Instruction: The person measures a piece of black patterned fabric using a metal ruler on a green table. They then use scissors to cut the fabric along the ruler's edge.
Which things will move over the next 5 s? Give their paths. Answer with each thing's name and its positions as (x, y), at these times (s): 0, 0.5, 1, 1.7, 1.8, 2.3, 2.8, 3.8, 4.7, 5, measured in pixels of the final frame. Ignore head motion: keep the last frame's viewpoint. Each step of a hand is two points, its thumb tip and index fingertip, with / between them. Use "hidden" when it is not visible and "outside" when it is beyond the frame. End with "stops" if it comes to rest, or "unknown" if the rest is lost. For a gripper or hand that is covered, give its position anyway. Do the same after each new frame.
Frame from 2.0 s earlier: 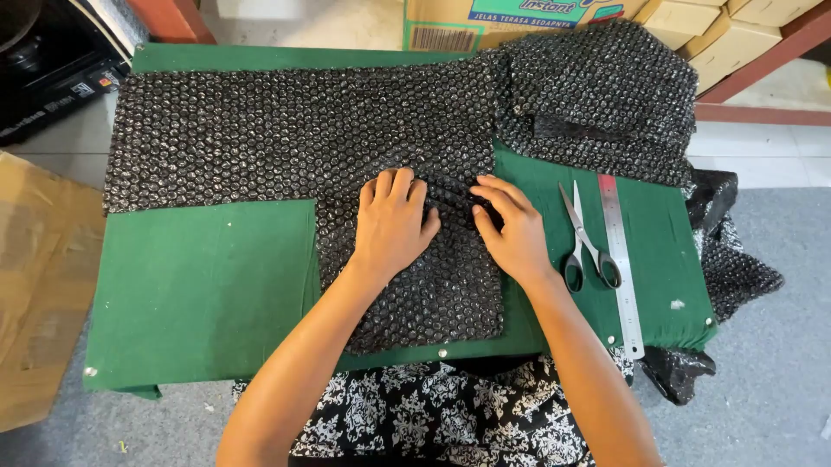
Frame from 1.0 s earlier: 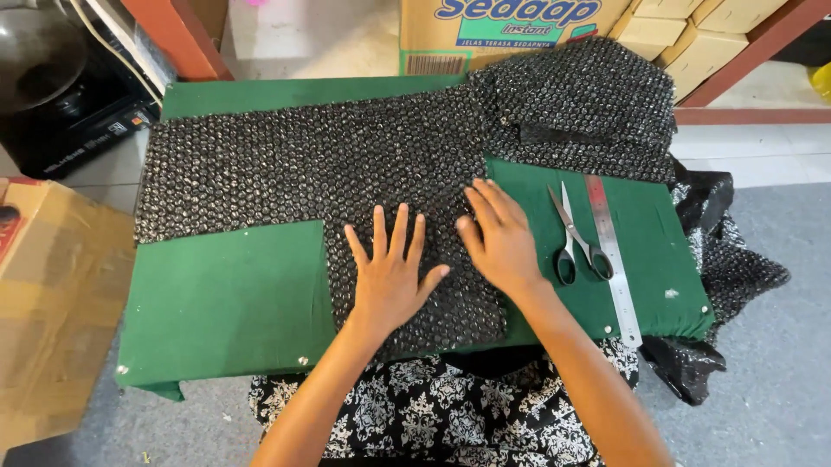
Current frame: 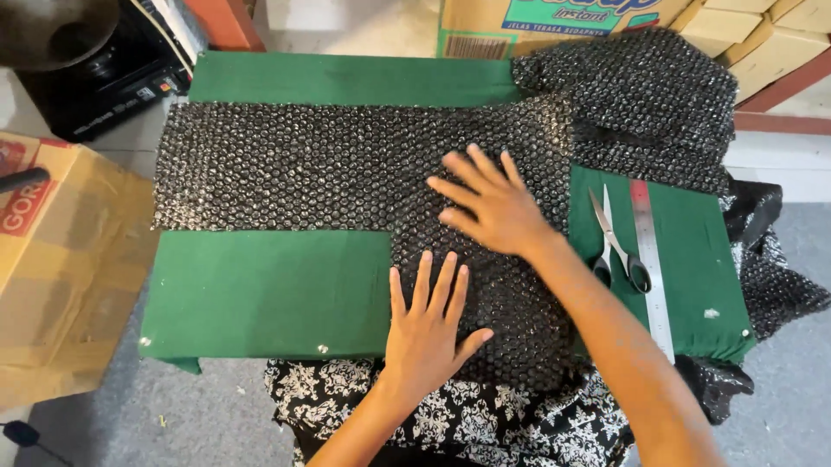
L-shaped black bubble wrap sheet: (428, 195) (431, 190) (442, 170) (443, 164) (443, 164) (443, 164) (443, 164) (443, 164) (435, 180) (415, 182)
metal ruler: (651, 266) (651, 266) (651, 266) (653, 268) (652, 269) (652, 270) (653, 269) (613, 232) (583, 208) (583, 208)
left hand: (494, 331)/(465, 267) (498, 318)/(468, 255) (502, 302)/(469, 235) (499, 280)/(470, 227) (498, 281)/(470, 228) (491, 277)/(469, 233) (492, 278)/(472, 234) (491, 297)/(472, 246) (354, 185)/(335, 143) (440, 181)/(428, 140)
right hand: (441, 213)/(429, 177) (497, 201)/(504, 159) (523, 225)/(528, 188) (634, 230)/(669, 226) (635, 227)/(663, 226) (635, 224)/(657, 221) (637, 228)/(657, 222) (610, 216)/(613, 213) (452, 242)/(453, 202) (440, 239)/(434, 207)

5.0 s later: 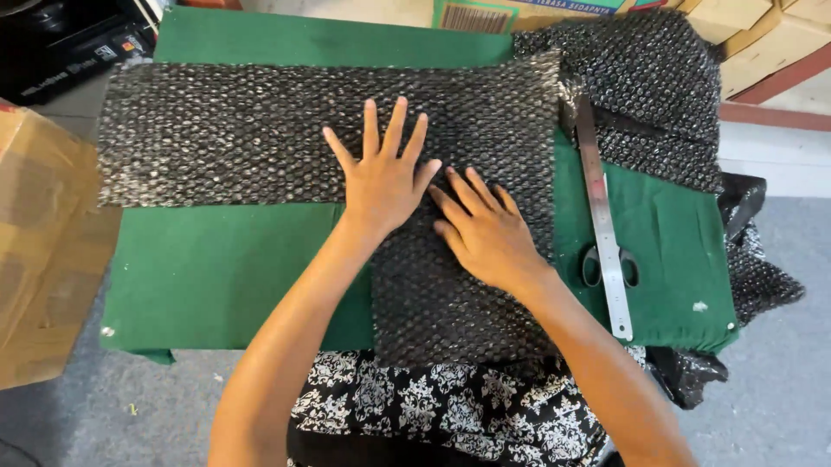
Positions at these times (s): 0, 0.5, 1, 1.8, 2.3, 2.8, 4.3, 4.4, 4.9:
L-shaped black bubble wrap sheet: (410, 163) (387, 170) (389, 171) (399, 172) (411, 171) (418, 126) (418, 132) (420, 137) (422, 140)
left hand: (437, 163)/(426, 118) (409, 173)/(392, 127) (406, 173)/(391, 129) (432, 184)/(424, 138) (436, 176)/(427, 129) (460, 140)/(436, 78) (483, 243)/(496, 220) (501, 272)/(512, 240) (513, 317)/(509, 258)
right hand: (436, 225)/(430, 191) (501, 110)/(498, 97) (521, 94)/(530, 79) (566, 92)/(572, 62) (488, 147)/(496, 104) (453, 230)/(456, 177) (594, 199)/(618, 198) (591, 198)/(624, 185) (480, 223)/(467, 185)

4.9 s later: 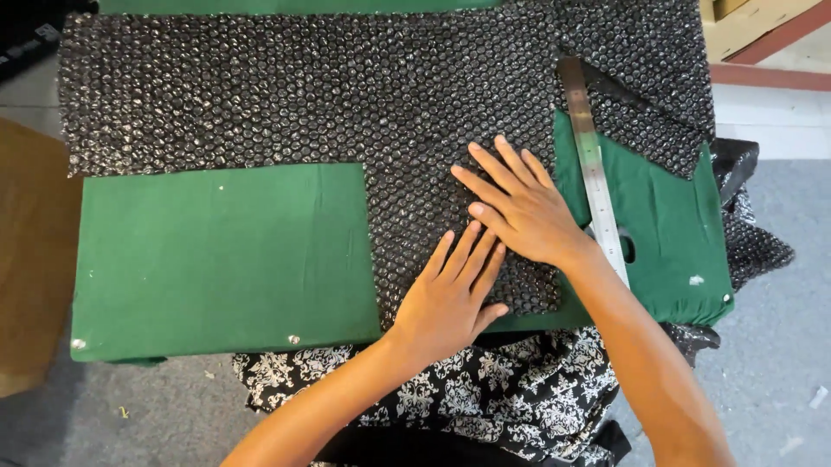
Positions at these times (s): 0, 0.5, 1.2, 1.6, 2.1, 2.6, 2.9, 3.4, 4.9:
metal ruler: (595, 180) (594, 182) (629, 156) (625, 137) (574, 140) (587, 109) (592, 102) (552, 123) (552, 222)
black-handled scissors: (610, 230) (610, 230) (610, 230) (610, 230) (610, 230) (610, 230) (627, 213) (619, 215) (619, 215)
left hand: (510, 306)/(504, 245) (508, 317)/(505, 252) (507, 310)/(501, 249) (487, 231)/(488, 219) (456, 195)/(457, 187) (444, 187)/(449, 178) (443, 183)/(447, 176) (460, 200)/(460, 185) (404, 221)/(409, 212)
right hand: (472, 208)/(456, 168) (574, 158)/(602, 142) (626, 138)/(634, 144) (647, 113)/(654, 137) (623, 129)/(610, 140) (591, 211)/(607, 184) (617, 209)/(638, 180) (525, 146)/(515, 116) (611, 217)/(599, 202)

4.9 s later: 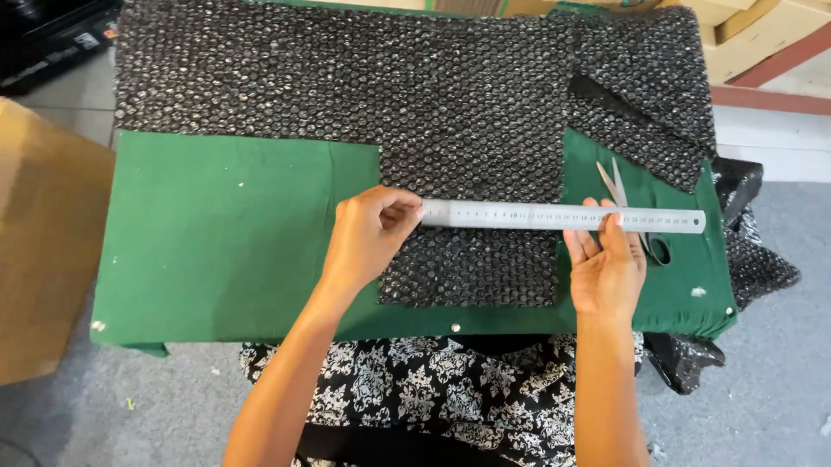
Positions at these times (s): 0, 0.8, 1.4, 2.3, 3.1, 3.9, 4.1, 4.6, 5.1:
L-shaped black bubble wrap sheet: (419, 109) (419, 109) (434, 92) stops
metal ruler: (561, 217) (530, 260) (554, 247) (523, 245) (527, 260) stops
left hand: (417, 213)/(422, 204) (406, 237)/(403, 242) (470, 218)/(483, 178) (419, 239)/(420, 229) (418, 238)/(417, 235) (417, 240)/(414, 235) (419, 241)/(414, 236) (419, 273)/(413, 237) (415, 269)/(412, 235)
right hand: (618, 218)/(607, 204) (619, 246)/(633, 234) (644, 242)/(648, 236) (585, 249)/(592, 251) (488, 264)/(487, 248) (482, 271)/(482, 255) (484, 271)/(483, 256) (576, 235)/(562, 223) (547, 293)/(548, 279)

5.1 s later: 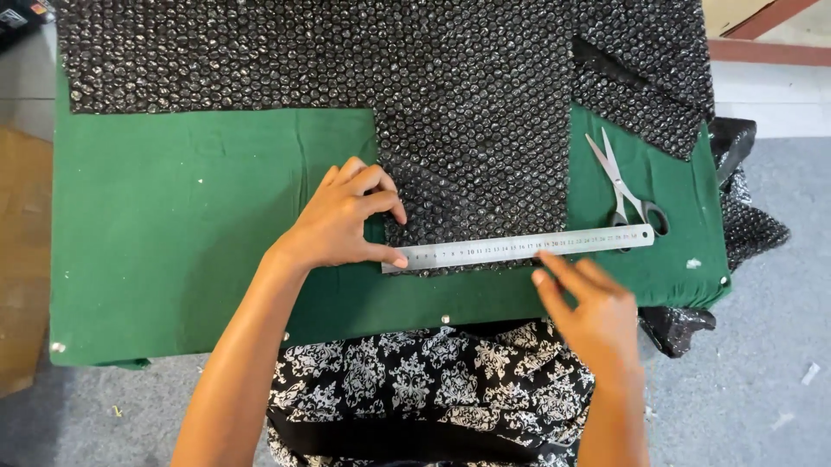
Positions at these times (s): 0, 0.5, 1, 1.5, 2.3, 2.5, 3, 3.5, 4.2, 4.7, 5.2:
L-shaped black bubble wrap sheet: (413, 67) (413, 67) (413, 67) (413, 67) (413, 67) (513, 123) (563, 113) (546, 109) stops
metal ruler: (518, 248) (518, 248) (517, 251) (520, 262) (576, 186) (556, 193) (520, 200) (432, 158) (430, 158) (421, 159) (414, 164)
left hand: (399, 260)/(393, 224) (403, 264)/(397, 225) (398, 262)/(393, 226) (400, 215)/(405, 171) (499, 319)/(478, 325) (407, 192)/(401, 182) (443, 162)/(456, 128) (337, 189)/(325, 174) (328, 188)/(317, 174) (316, 211)/(306, 188) (304, 192)/(303, 193)
right hand: (540, 276)/(540, 262) (516, 286)/(531, 244) (521, 258)/(536, 239) (522, 263)/(545, 259) (571, 182)/(598, 180) (548, 191)/(572, 186) (516, 197)/(540, 197) (437, 155)/(458, 144) (427, 169)/(447, 144) (419, 169)/(439, 143) (418, 173)/(431, 146)

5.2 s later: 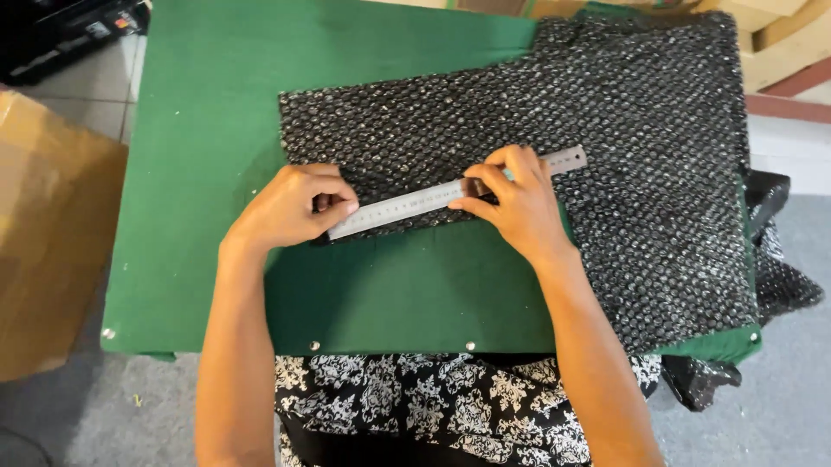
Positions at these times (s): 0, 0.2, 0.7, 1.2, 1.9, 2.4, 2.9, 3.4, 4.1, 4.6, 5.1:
metal ruler: (456, 192) (457, 197) (453, 199) (440, 212) (442, 213) (443, 214) (445, 212) (444, 216) (442, 217) (445, 215) (450, 213)
left hand: (350, 209)/(350, 210) (349, 209)/(350, 208) (365, 199)/(359, 169) (368, 201)/(363, 170) (371, 207)/(362, 154) (373, 224)/(363, 162) (374, 226)/(364, 163) (372, 223)/(368, 162) (371, 223)/(365, 165) (371, 222)/(367, 164) (434, 233)/(443, 195)
right hand: (457, 201)/(473, 177) (457, 193)/(471, 179) (451, 205)/(457, 184) (437, 220)/(442, 197) (442, 222)/(445, 200) (439, 221)/(445, 201) (549, 186)/(547, 175) (574, 189)/(565, 184) (572, 192)/(567, 179) (570, 193)/(569, 178) (590, 197)/(588, 180)

